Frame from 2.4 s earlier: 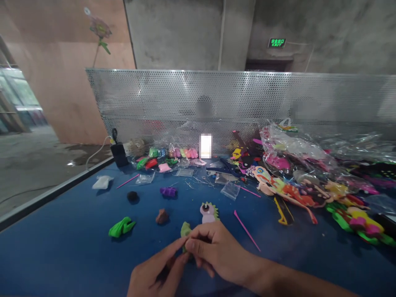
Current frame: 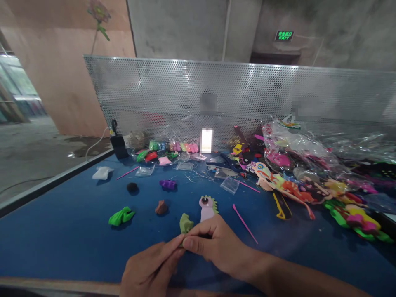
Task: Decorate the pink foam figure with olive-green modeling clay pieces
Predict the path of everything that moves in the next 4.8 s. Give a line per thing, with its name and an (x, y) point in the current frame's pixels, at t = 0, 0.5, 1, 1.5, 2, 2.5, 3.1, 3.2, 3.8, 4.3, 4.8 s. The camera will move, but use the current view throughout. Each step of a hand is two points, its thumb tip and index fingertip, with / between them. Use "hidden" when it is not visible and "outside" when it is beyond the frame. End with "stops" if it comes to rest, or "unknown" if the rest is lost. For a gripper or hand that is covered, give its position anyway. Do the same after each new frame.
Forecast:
small olive-green clay piece: (182, 244) (182, 247) (181, 242) (180, 243) (184, 239) (182, 243) (184, 245) (183, 244) (178, 253) (173, 246) (175, 246)
left hand: (179, 251)/(188, 239) (183, 251)/(191, 241) (180, 246)/(185, 234) (181, 247)/(181, 238) (179, 246)/(183, 236) (183, 247)/(185, 235) (184, 248)/(187, 239) (184, 247)/(186, 234) (181, 256)/(183, 244) (174, 251)/(176, 239) (177, 249)/(179, 239)
right hand: (181, 248)/(180, 252) (181, 245)/(181, 259) (180, 244)/(177, 253) (181, 248)/(174, 248) (182, 247)/(179, 248) (183, 241)/(185, 254) (184, 242)/(184, 253) (184, 242)/(185, 252) (203, 197)/(202, 211) (217, 210)/(196, 213) (205, 200)/(197, 192)

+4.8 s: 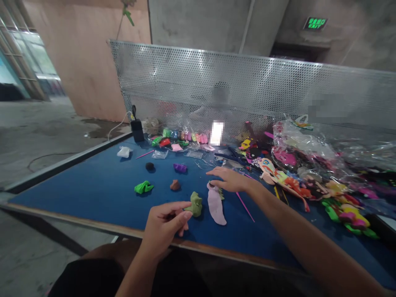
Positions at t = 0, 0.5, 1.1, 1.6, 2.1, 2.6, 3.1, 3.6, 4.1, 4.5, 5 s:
pink foam figure with green spikes: (215, 204) (216, 204) (215, 204) (216, 202) (211, 186) (195, 200) (191, 199) (226, 181) (215, 196) (211, 200) (215, 200)
small olive-green clay piece: (189, 210) (189, 210) (190, 209) (190, 209) (183, 202) (187, 192) (182, 192) (189, 196) (193, 198) (190, 201) (185, 205)
left hand: (191, 211)/(192, 206) (191, 212)/(193, 207) (191, 212)/(193, 207) (191, 211)/(193, 207) (185, 204)/(186, 199) (186, 194)/(189, 189) (183, 192)/(186, 185) (192, 197)/(189, 191) (189, 204)/(187, 194) (186, 204)/(181, 194) (182, 202)/(180, 198)
right hand: (212, 183)/(205, 176) (212, 185)/(207, 180) (219, 190)/(208, 184) (220, 187)/(213, 181) (218, 174)/(207, 162) (211, 144)/(186, 153) (203, 183)/(201, 176) (224, 166)/(222, 170) (212, 180)/(214, 181) (209, 184)/(213, 179) (217, 182)/(223, 177)

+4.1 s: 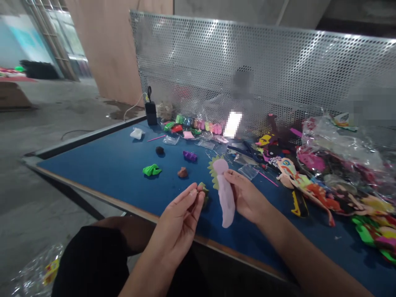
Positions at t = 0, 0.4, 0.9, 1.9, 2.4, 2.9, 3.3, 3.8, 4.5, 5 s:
pink foam figure with green spikes: (225, 191) (219, 194) (223, 194) (224, 180) stops
small olive-green clay piece: (199, 189) (196, 192) (191, 195) (210, 195) hidden hidden hidden hidden (219, 184) hidden
left hand: (194, 194)/(194, 184) (191, 194)/(188, 183) (187, 191)/(186, 187) (212, 197)/(209, 198) (210, 214)/(208, 221) (224, 217)/(218, 231) (202, 194)/(206, 185) (212, 195)/(218, 183) (211, 186)/(223, 182) (207, 192)/(216, 190)
right hand: (222, 173)/(225, 175) (219, 177)/(223, 172) (227, 176)/(234, 171) (210, 198)/(204, 194) (229, 176)/(229, 200) (229, 168)/(231, 166) (235, 163)/(231, 157) (217, 185)/(210, 179) (220, 183)/(214, 186) (215, 189)/(215, 186)

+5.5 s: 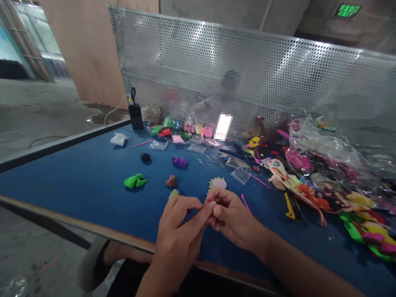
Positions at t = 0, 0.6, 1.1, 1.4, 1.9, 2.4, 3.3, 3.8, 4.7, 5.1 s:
small olive-green clay piece: hidden hidden (201, 212) (203, 213) (203, 214) (203, 221) (202, 214) stops
left hand: (204, 216)/(216, 208) (200, 215)/(206, 206) (197, 215)/(203, 207) (198, 216)/(204, 210) (198, 216)/(204, 209) (202, 221)/(206, 214) (200, 218)/(205, 208) stops
right hand: (215, 210)/(209, 203) (206, 209)/(206, 206) (201, 215)/(200, 214) (205, 210)/(203, 222) (204, 212)/(206, 226) (203, 215)/(206, 228) (203, 214)/(208, 226) (203, 209)/(206, 223) (203, 214)/(205, 224) (202, 210)/(203, 220)

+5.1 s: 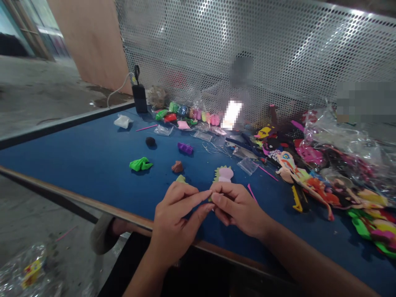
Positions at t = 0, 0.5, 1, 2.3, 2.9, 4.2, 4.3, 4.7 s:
small olive-green clay piece: (210, 200) (210, 199) (213, 201) (210, 202) (211, 209) (210, 205) (211, 205) (210, 202)
left hand: (208, 203)/(215, 192) (206, 207)/(214, 192) (207, 203)/(214, 195) (208, 206)/(213, 198) (213, 213)/(217, 200) (208, 206)/(217, 198) (208, 207)/(217, 199) (206, 205)/(214, 200)
right hand: (211, 195)/(211, 206) (210, 199)/(215, 211) (213, 203)/(216, 218) (211, 200)/(213, 211) (211, 205)/(218, 218) (211, 205)/(211, 212) (211, 202)/(215, 213) (211, 202)/(208, 207)

